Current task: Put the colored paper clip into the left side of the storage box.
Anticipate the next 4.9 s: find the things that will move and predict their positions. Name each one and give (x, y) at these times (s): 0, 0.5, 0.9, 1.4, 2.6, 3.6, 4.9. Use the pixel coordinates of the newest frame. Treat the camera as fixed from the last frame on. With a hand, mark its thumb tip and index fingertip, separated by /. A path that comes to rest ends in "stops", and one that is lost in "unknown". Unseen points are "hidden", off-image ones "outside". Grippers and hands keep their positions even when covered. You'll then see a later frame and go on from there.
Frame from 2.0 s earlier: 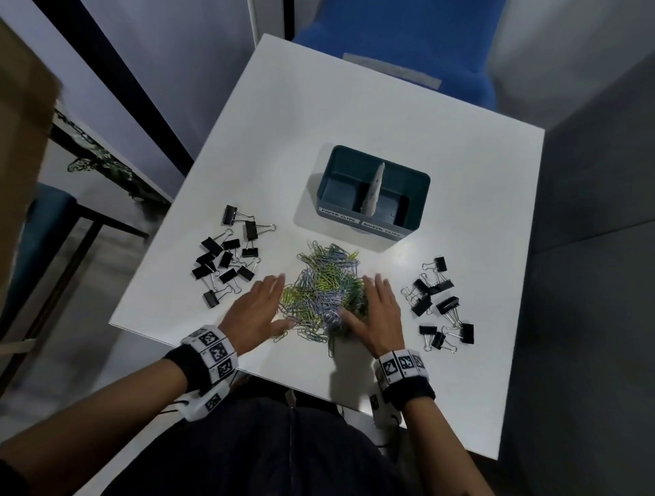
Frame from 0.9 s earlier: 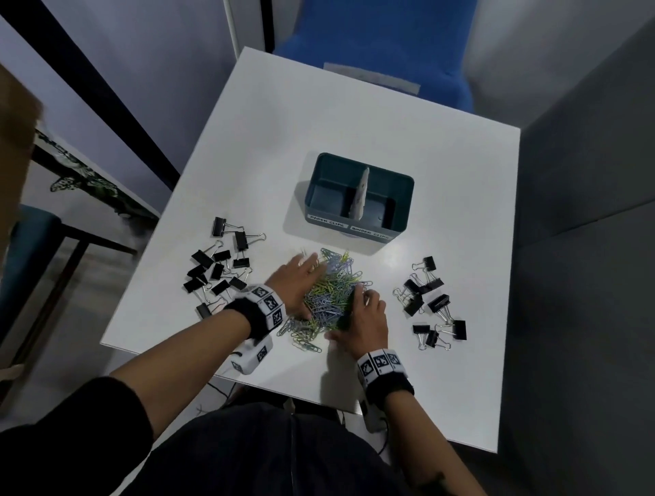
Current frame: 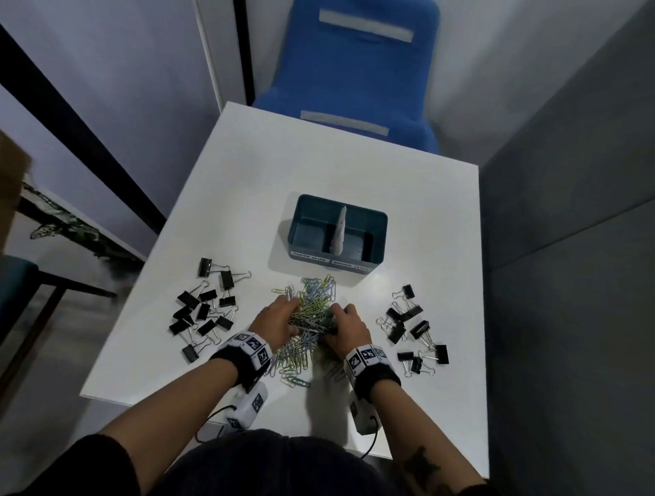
pile of colored paper clips: (310, 322) (311, 328) (310, 331) (310, 331) (314, 332) (309, 338) (315, 336)
left hand: (296, 331)/(298, 311) (295, 314)/(299, 315) (317, 228)/(320, 224) (290, 271)/(293, 267) (296, 324)/(302, 324) (278, 304)/(284, 304) (326, 313)/(317, 275)
right hand: (323, 339)/(328, 316) (349, 334)/(346, 338) (347, 332)/(350, 335) (335, 227)/(334, 224) (333, 335)/(332, 321) (330, 237)/(327, 228) (325, 346)/(345, 311)

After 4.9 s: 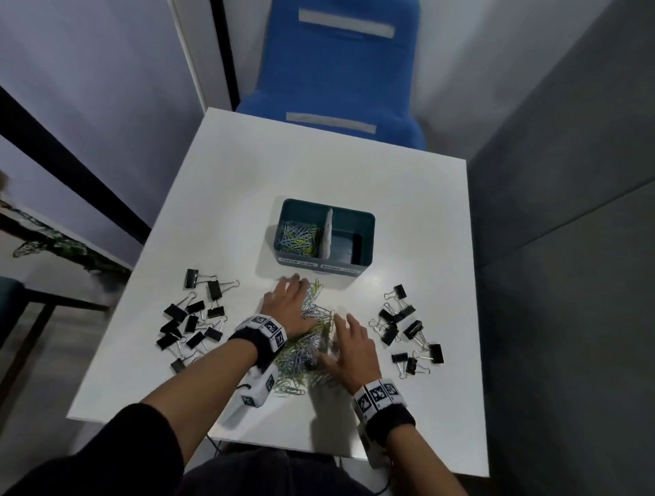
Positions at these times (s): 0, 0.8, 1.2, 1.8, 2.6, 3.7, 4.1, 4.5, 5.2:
pile of colored paper clips: (306, 343) (299, 345) (304, 336) (307, 331) (307, 334) (289, 337) (301, 336) (307, 334) (304, 347)
left hand: (317, 319)/(306, 280) (272, 395)/(269, 323) (289, 352)/(305, 315) (293, 314)/(302, 305) (284, 240)/(292, 239) (276, 367)/(265, 313) (289, 354)/(297, 324) (278, 339)/(288, 330) (303, 239)/(303, 239)
right hand: (317, 353)/(336, 315) (321, 375)/(339, 313) (315, 357)/(316, 317) (331, 332)/(328, 335) (316, 223)/(310, 221) (306, 350)/(300, 309) (319, 357)/(308, 329) (322, 339)/(316, 333) (333, 322)/(328, 327)

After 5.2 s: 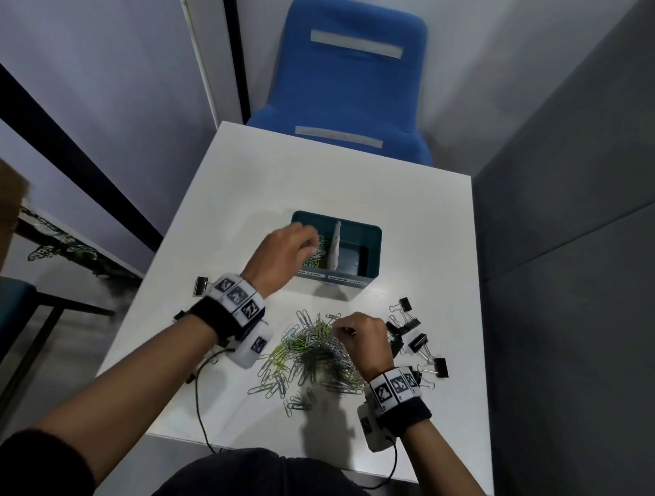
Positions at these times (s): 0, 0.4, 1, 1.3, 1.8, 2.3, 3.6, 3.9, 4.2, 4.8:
pile of colored paper clips: (310, 358) (310, 358) (310, 354) (318, 350) (310, 357) (312, 354) (316, 346) (315, 351) stops
left hand: (313, 251)/(313, 251) (284, 270)/(293, 265) (282, 353)/(276, 320) (298, 374)/(300, 338) (271, 361)/(282, 341) (283, 397)/(270, 379) (303, 345)/(303, 334) (306, 308)/(307, 301) (315, 241)/(317, 233) (284, 302)/(286, 293)
right hand: (339, 333)/(335, 338) (324, 238)/(322, 235) (343, 346)/(351, 326) (335, 380)/(347, 351) (342, 391)/(342, 368) (311, 398)/(318, 396) (340, 355)/(334, 349) (348, 350)/(342, 343) (343, 330)/(341, 322) (313, 238)/(317, 228)

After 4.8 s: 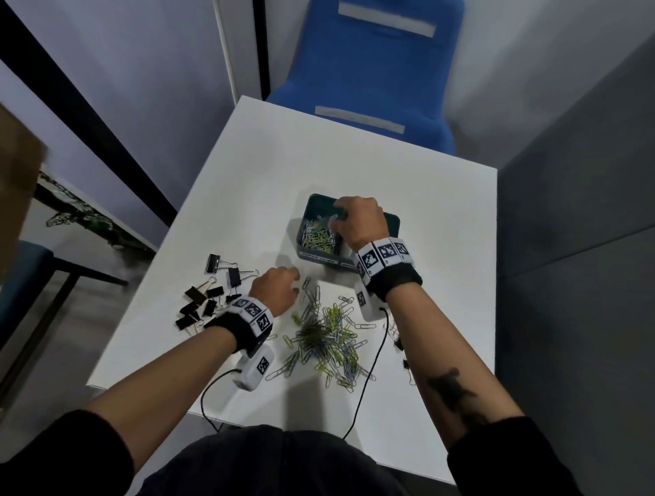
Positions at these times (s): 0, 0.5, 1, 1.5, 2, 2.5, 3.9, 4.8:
pile of colored paper clips: (325, 340) (331, 342) (308, 337) (327, 337) (316, 344) (315, 344) (324, 339) (330, 339)
left hand: (295, 286)/(297, 277) (322, 332)/(324, 300) (295, 334)/(299, 307) (320, 348)/(319, 313) (270, 378)/(279, 319) (296, 376)/(295, 310) (337, 226)/(338, 216) (317, 331)/(319, 297)
right hand: (329, 223)/(334, 213) (342, 317)/(353, 297) (315, 343)/(318, 315) (329, 343)/(351, 317) (353, 381)/(363, 345) (326, 391)/(347, 327) (352, 303)/(348, 297) (343, 330)/(351, 312)

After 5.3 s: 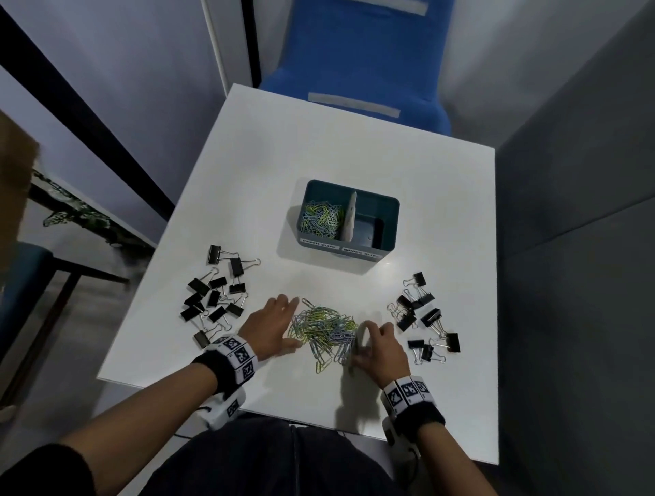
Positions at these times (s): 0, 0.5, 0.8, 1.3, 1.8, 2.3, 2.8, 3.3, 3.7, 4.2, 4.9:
left hand: (301, 343)/(297, 299) (316, 344)/(321, 309) (307, 330)/(313, 316) (316, 291)/(318, 290) (319, 219)/(316, 200) (304, 301)/(301, 280) (320, 352)/(321, 309) (304, 369)/(300, 310) (315, 346)/(321, 322) (308, 327)/(309, 322) (336, 210)/(335, 198)
right hand: (349, 363)/(361, 331) (331, 342)/(337, 318) (346, 335)/(342, 323) (361, 341)/(354, 328) (356, 270)/(351, 259) (342, 240)/(341, 223) (325, 344)/(329, 304) (345, 378)/(360, 324) (335, 343)/(333, 325) (344, 338)/(342, 334) (347, 318)/(346, 313)

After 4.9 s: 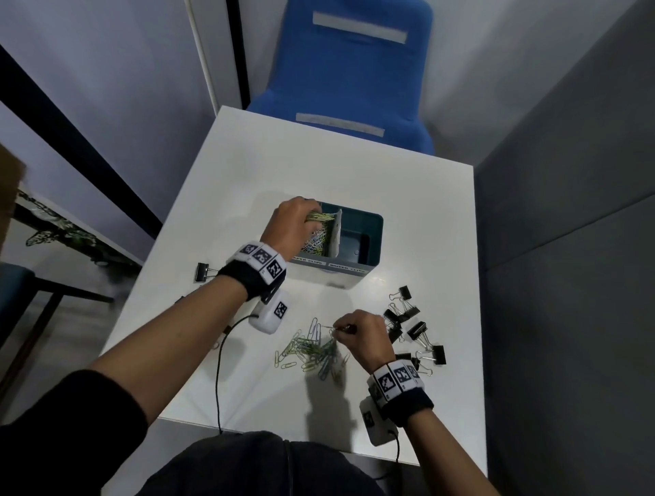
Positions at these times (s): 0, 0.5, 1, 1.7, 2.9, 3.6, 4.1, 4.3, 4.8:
left hand: (321, 228)/(320, 216) (281, 320)/(288, 314) (314, 348)/(309, 312) (278, 381)/(272, 351) (295, 345)/(297, 341) (318, 228)/(317, 224) (279, 294)/(278, 281) (285, 322)/(267, 293) (297, 377)/(298, 337)
right hand: (334, 334)/(333, 329) (313, 232)/(319, 218) (341, 348)/(345, 335) (335, 375)/(337, 352) (327, 353)/(326, 347) (341, 329)/(339, 321) (324, 223)/(327, 212) (326, 261)/(325, 260) (315, 360)/(312, 329)

